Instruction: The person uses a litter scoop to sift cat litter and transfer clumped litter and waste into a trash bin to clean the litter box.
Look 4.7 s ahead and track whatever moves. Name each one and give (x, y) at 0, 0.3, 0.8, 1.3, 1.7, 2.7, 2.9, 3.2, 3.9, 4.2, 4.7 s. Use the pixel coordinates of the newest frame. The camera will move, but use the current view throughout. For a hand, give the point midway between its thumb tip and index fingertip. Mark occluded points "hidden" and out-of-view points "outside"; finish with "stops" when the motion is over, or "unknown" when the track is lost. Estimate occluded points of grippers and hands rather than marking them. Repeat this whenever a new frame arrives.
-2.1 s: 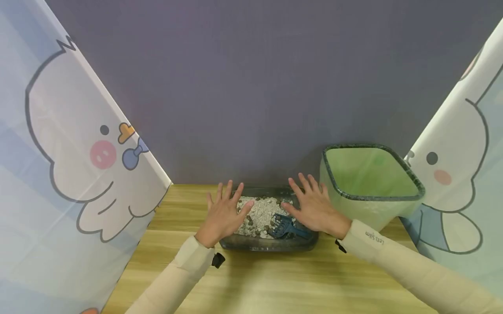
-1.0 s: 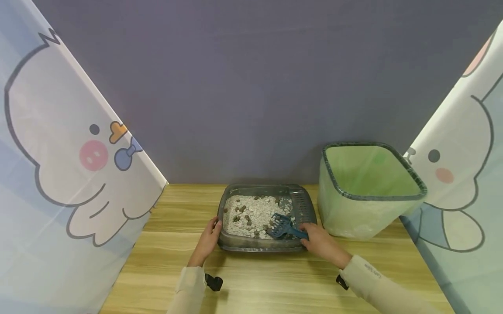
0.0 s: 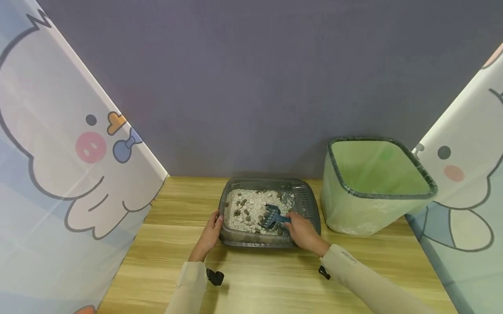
blue litter scoop: (277, 218) (270, 214) (266, 204) (266, 198) (266, 196) (265, 201) (265, 201) (270, 199) (278, 178) (307, 160) (387, 155)
right hand: (285, 224) (277, 221) (283, 219) (287, 215) (288, 213) (289, 211) (289, 210) (293, 210) (307, 192) (341, 177) (429, 169)

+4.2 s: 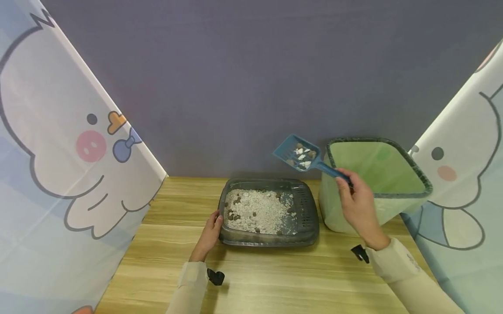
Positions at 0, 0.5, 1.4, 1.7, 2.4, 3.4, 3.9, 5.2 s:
blue litter scoop: (308, 159) (385, 155) (395, 152) (389, 150) (285, 218) (264, 220) (252, 217) (267, 196)
right hand: (340, 176) (425, 169) (435, 170) (422, 174) (302, 221) (275, 226) (263, 223) (286, 210)

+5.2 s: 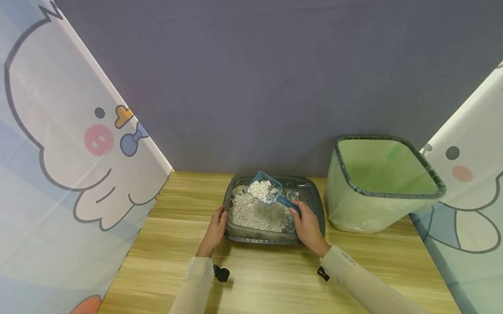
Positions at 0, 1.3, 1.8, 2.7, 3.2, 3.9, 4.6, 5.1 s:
blue litter scoop: (273, 194) (277, 190) (278, 189) (272, 199) (278, 194) (279, 194) (342, 156) (418, 154)
right hand: (291, 208) (297, 206) (299, 206) (295, 212) (299, 209) (301, 207) (377, 170) (459, 169)

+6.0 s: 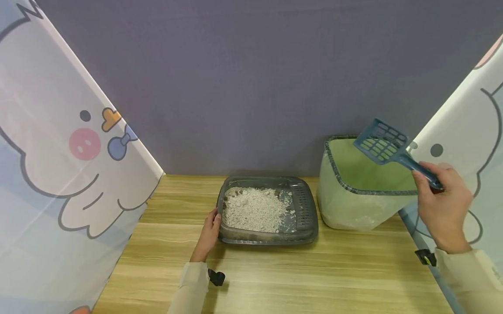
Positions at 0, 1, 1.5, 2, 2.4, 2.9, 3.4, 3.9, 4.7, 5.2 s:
blue litter scoop: (393, 149) (284, 215) (280, 215) (273, 221) (259, 224) (251, 223) (250, 209) (260, 199) (262, 198) (271, 198)
right hand: (427, 168) (303, 223) (290, 213) (286, 221) (270, 229) (261, 228) (270, 218) (280, 211) (286, 205) (292, 211)

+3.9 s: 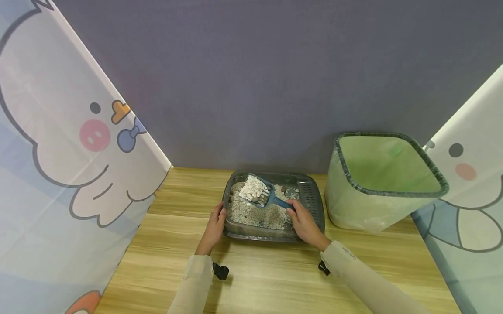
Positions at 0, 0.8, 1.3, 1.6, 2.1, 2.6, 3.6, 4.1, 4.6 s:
blue litter scoop: (266, 195) (268, 194) (277, 195) (283, 187) (283, 186) (283, 186) (277, 189) (277, 189) (290, 176)
right hand: (286, 209) (292, 203) (298, 209) (302, 205) (302, 204) (305, 199) (300, 203) (300, 202) (317, 188)

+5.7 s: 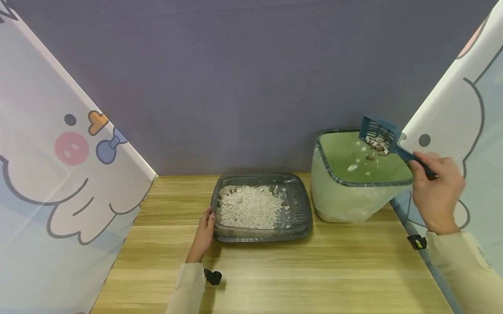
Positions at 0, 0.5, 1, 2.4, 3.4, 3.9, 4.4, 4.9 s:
blue litter scoop: (389, 143) (384, 135) (277, 194) (248, 202) (240, 210) (255, 191) (257, 185) (262, 182)
right hand: (424, 156) (414, 157) (299, 202) (259, 201) (255, 214) (273, 202) (279, 195) (284, 191)

